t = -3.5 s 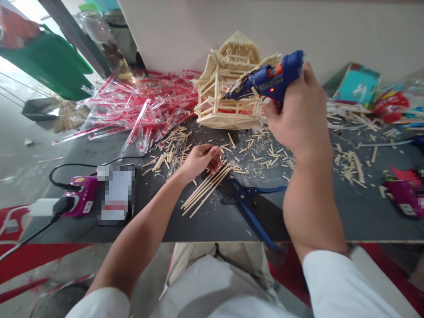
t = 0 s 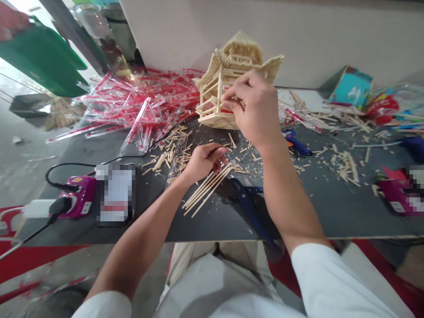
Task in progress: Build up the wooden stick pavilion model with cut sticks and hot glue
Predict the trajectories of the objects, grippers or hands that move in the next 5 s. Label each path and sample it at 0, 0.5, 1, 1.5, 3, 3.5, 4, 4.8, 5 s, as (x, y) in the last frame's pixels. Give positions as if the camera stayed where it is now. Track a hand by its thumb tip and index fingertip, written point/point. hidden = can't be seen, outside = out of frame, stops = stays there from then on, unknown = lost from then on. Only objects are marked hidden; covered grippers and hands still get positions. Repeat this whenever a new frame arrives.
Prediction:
short cut wooden stick: (222, 102) (229, 95) (222, 100) (222, 100) (222, 100) (223, 98) stops
right hand: (226, 100)/(220, 105) (227, 96)/(231, 98) (223, 95)/(224, 101) (221, 100)/(221, 101) (221, 96)/(219, 99) (221, 98)/(219, 98) (222, 98)/(220, 100) (223, 91)/(227, 97) (281, 73)/(294, 73)

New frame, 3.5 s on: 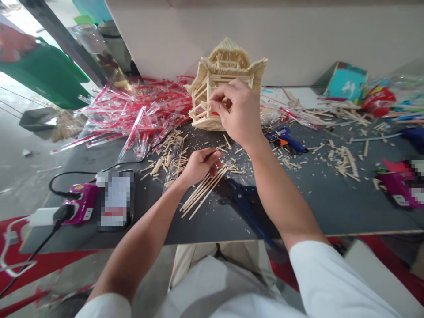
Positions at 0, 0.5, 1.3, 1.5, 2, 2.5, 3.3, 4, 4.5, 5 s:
blue hot glue gun: (283, 136) (283, 136) (283, 136) (283, 136) (284, 135) (303, 123) (336, 49) (302, 64) (300, 68) (299, 71)
right hand: (209, 102)/(207, 103) (210, 102)/(208, 104) (209, 97)/(214, 102) (260, 77)/(273, 76) (286, 137)/(291, 132) (297, 132)/(310, 127) (314, 86)/(330, 52) (304, 90)/(299, 65) (303, 88)/(296, 62) (304, 84)/(297, 65)

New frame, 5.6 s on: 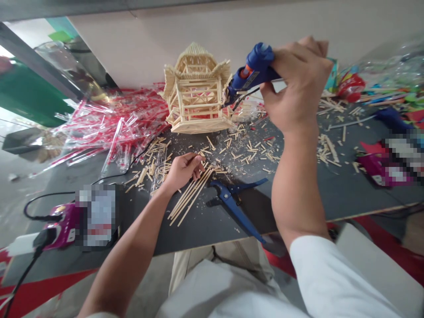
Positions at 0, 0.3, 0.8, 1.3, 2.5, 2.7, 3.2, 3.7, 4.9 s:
blue hot glue gun: (252, 72) (276, 59) (266, 124) (265, 133) stops
short cut wooden stick: hidden hidden hidden (197, 159) (219, 109) (218, 110) (218, 106) (194, 156) hidden
left hand: (203, 157)/(205, 162) (204, 156)/(205, 161) (201, 157)/(205, 158) (200, 156)/(201, 164) (204, 163)/(207, 165) (205, 163)/(208, 165) (203, 161)/(205, 161) (201, 159)/(197, 153) (204, 161)/(205, 162)
right hand: (260, 86)/(253, 65) (275, 80)/(272, 50) (265, 132)/(274, 132) (207, 162)/(201, 162) (217, 105)/(216, 108) (215, 106)/(216, 108) (222, 107)/(218, 108) (203, 153)/(199, 159) (263, 143)/(273, 137)

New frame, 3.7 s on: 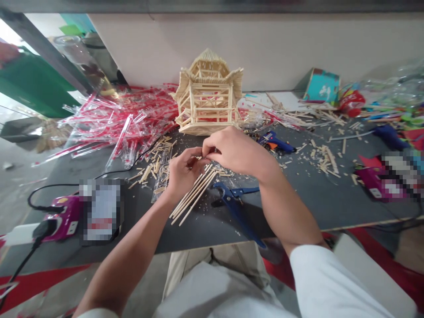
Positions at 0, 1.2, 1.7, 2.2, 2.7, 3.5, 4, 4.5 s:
blue hot glue gun: (272, 140) (272, 141) (318, 68) (281, 74) (281, 75) (281, 74) (297, 74) (277, 135)
left hand: (208, 160)/(205, 155) (211, 162)/(211, 163) (209, 158)/(207, 158) (210, 160)/(207, 160) (211, 161)/(208, 160) (212, 161)/(208, 162) (212, 161)/(208, 161) (207, 155)/(202, 159)
right hand: (211, 155)/(207, 160) (267, 149)/(277, 145) (293, 94)/(310, 75) (278, 94)/(283, 71) (278, 93)/(281, 69) (278, 94)/(282, 69) (282, 99)/(297, 84) (276, 129)/(283, 131)

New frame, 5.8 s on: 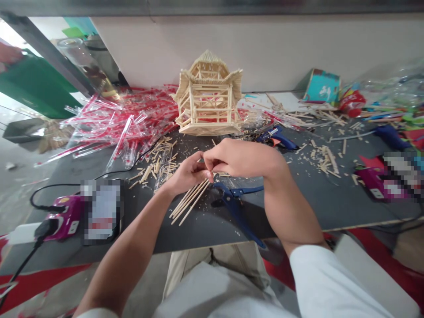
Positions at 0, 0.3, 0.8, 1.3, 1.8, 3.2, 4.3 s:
short cut wooden stick: hidden (209, 170) (239, 117) (232, 118) (230, 117) (229, 113) (227, 114)
left hand: (213, 174)/(209, 167) (211, 169)/(209, 165) (206, 155)/(203, 160) (211, 159)/(206, 164) stops
right hand: (216, 169)/(214, 175) (215, 168)/(211, 171) (242, 120)/(239, 120) (236, 116)/(232, 119) (233, 115)/(230, 118) (234, 112)/(230, 111) (225, 112)/(228, 111)

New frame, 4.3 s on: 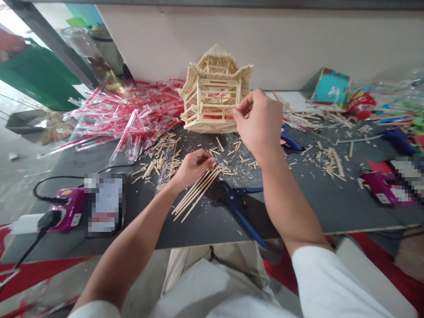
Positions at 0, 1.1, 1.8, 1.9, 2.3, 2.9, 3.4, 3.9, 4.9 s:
right hand: (234, 108)/(236, 108) (236, 113)/(242, 109) (236, 108)/(235, 106) (235, 106)/(235, 105) (235, 108)/(235, 105) (240, 105)/(242, 107) (234, 109)/(235, 105) (234, 108)/(235, 113) (273, 94)/(274, 112)

